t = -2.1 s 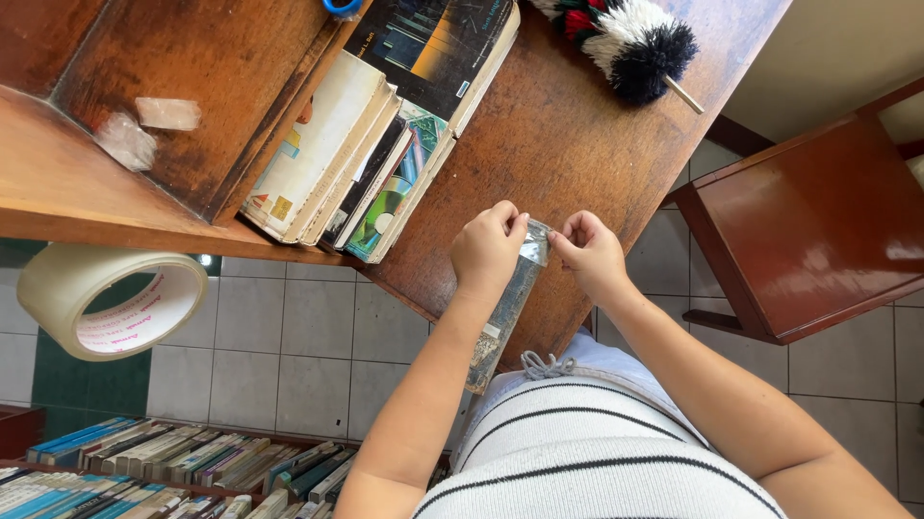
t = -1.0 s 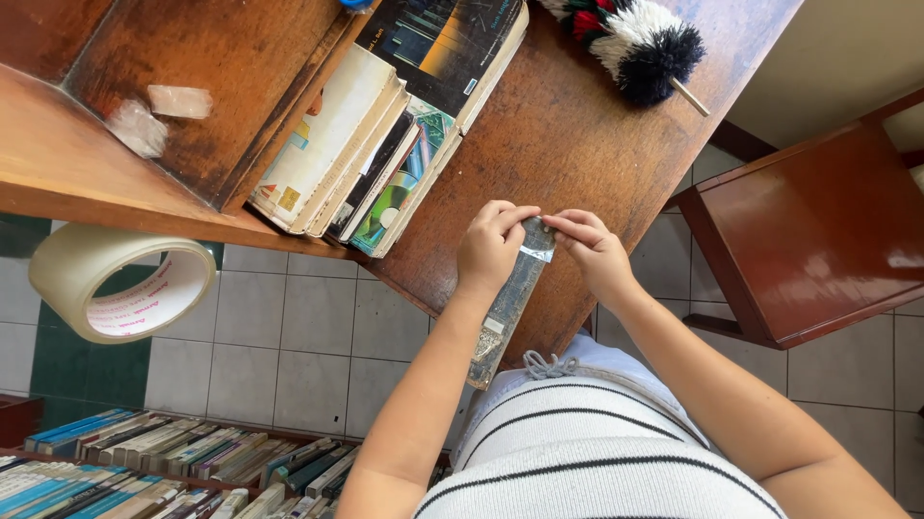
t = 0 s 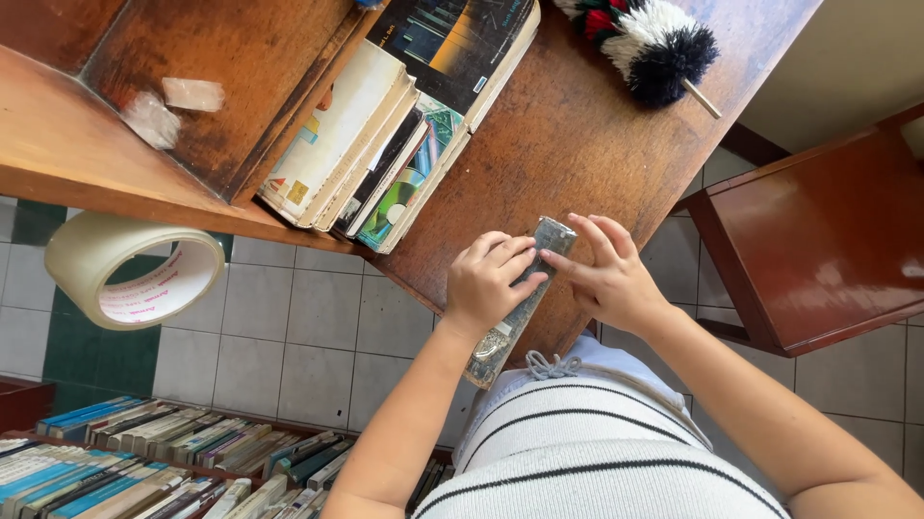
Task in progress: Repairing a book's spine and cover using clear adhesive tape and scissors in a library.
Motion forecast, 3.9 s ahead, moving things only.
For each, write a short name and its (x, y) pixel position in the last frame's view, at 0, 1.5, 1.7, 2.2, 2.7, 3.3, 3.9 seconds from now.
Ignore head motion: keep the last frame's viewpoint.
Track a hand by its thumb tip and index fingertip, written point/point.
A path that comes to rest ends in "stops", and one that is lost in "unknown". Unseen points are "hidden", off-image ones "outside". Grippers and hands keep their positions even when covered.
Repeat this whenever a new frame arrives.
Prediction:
worn paperback with yellow and pink cover: (517, 304) (517, 295) (519, 295) (519, 299) (560, 258) (518, 241) (538, 265)
left hand: (542, 270)/(534, 252) (563, 263)/(533, 239) (563, 267)/(528, 247) (567, 271)/(532, 253) (548, 318)/(521, 263) (499, 293)/(453, 247) (473, 265)/(449, 272)
right hand: (578, 279)/(544, 255) (583, 245)/(542, 225) (586, 247)/(544, 229) (592, 245)/(547, 227) (603, 251)/(562, 188) (556, 255)/(550, 182) (569, 241)/(560, 212)

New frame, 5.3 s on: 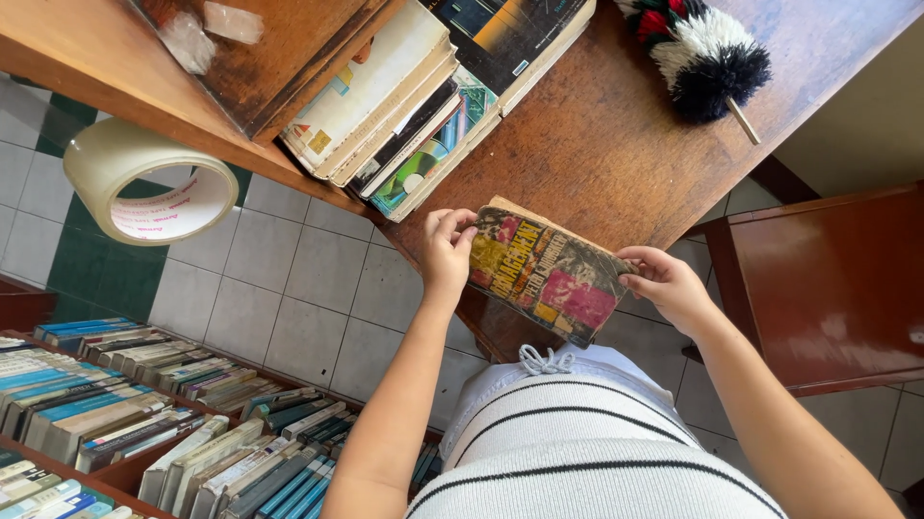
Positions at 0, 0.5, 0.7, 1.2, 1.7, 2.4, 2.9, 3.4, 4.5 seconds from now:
worn paperback with yellow and pink cover: (544, 271) (551, 269) (553, 270) (555, 271) (548, 271) (547, 269) (558, 280) (544, 242) (526, 262)
left hand: (473, 229)/(473, 217) (478, 228)/(478, 210) (479, 230)/(482, 208) (478, 237)/(483, 208) (474, 237)/(481, 197) (456, 221)/(456, 213) (495, 283)/(475, 271) (467, 242)/(464, 225) (477, 303)/(464, 288)
right hand: (622, 281)/(620, 254) (629, 275)/(625, 254) (624, 292)/(620, 275) (602, 320)/(602, 307) (627, 295)/(619, 267) (646, 273)/(642, 256) (608, 303)/(624, 287) (583, 312)/(569, 273) (531, 346)/(516, 330)

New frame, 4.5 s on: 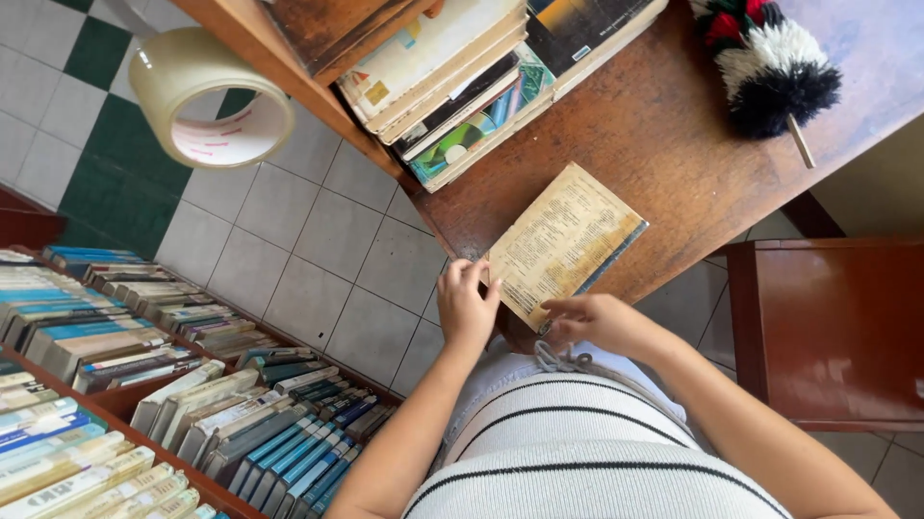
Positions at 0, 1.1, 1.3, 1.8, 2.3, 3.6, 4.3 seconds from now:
worn paperback with yellow and pink cover: (564, 248) (506, 274) stops
strip of clear tape: hidden outside outside outside outside (382, 229) hidden
left hand: (499, 285)/(488, 269) outside outside outside outside (344, 215)/(357, 219) (471, 270)/(454, 250)
right hand: (552, 334)/(537, 316) outside outside outside/(383, 124) outside/(103, 31) outside (586, 280)/(574, 273)

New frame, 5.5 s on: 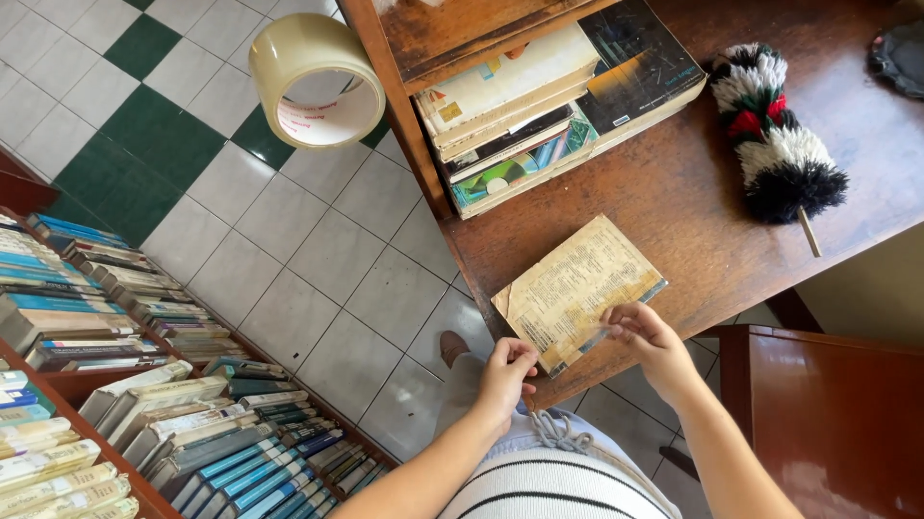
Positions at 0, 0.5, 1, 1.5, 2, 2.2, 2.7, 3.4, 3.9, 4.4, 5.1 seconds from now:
left hand: (535, 353)/(532, 353) (529, 344)/(506, 312) (525, 321)/(517, 311) (527, 329)/(518, 319) (518, 320)/(511, 322) (514, 319)/(509, 320) (519, 321)/(510, 319) stops
right hand: (614, 327)/(609, 322) (621, 321)/(618, 317) (599, 344)/(595, 334) (552, 319)/(543, 302) (544, 315)/(538, 281) (544, 312)/(539, 277) (542, 310)/(548, 267) (541, 306)/(556, 275) (539, 306)/(553, 279) (542, 306)/(550, 280) (535, 305)/(539, 260)

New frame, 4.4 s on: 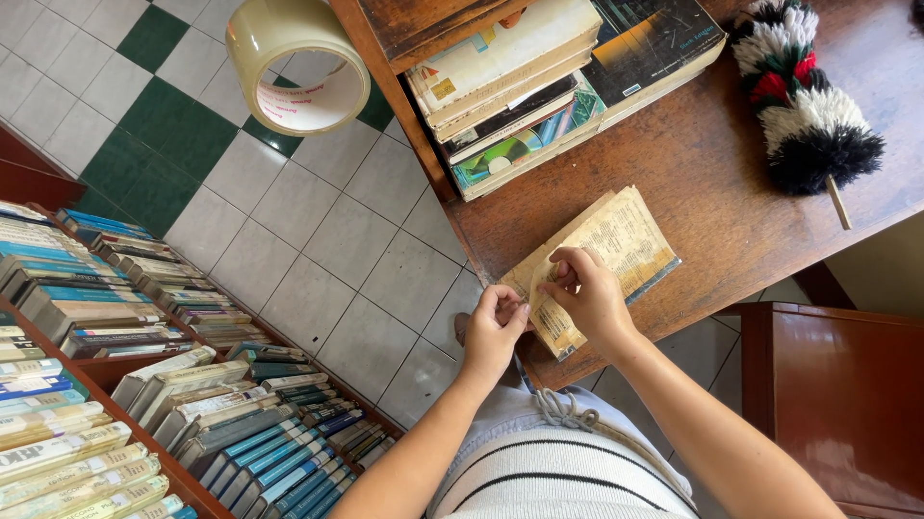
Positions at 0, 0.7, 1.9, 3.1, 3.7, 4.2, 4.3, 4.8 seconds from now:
right hand: (546, 289)/(554, 262) (539, 288)/(542, 241) (538, 319)/(550, 263) (549, 284)/(554, 268) stops

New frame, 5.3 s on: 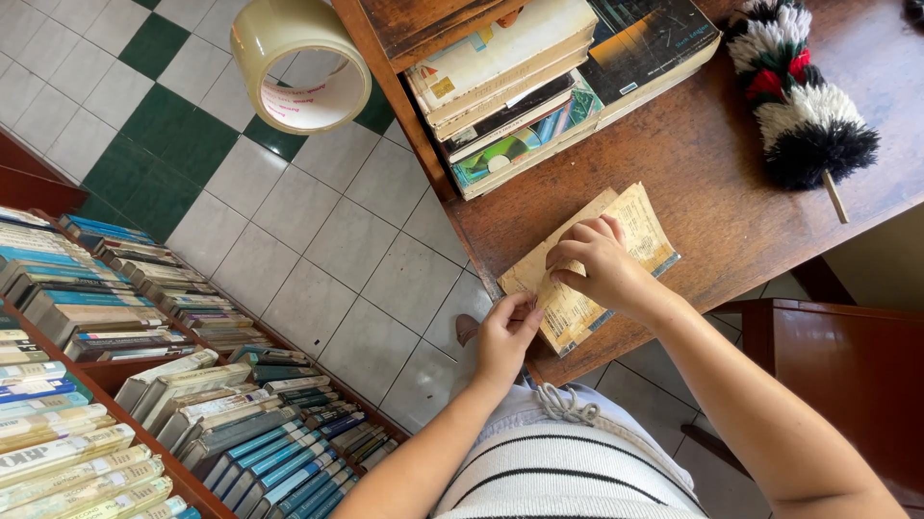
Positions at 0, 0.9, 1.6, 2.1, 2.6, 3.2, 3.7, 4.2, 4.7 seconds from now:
worn paperback with yellow and pink cover: (592, 268) (592, 269) (591, 268) (586, 271) (626, 292) (633, 293) (625, 285) (575, 265) (568, 270)
left hand: (543, 310)/(534, 298) (525, 287)/(526, 289) (532, 288)/(533, 286) (577, 321)/(569, 315) (579, 363)/(611, 357) (588, 364)/(616, 366) (573, 368)/(609, 357) (523, 317)/(526, 286) (488, 284)/(500, 277)
right hand: (548, 279)/(554, 264) (548, 280)/(555, 265) (549, 281)/(556, 266) (582, 303)/(585, 292) (659, 375)/(656, 371) (664, 397)/(655, 390) (714, 370)/(680, 351) (628, 261)/(606, 247) (539, 258)/(529, 248)

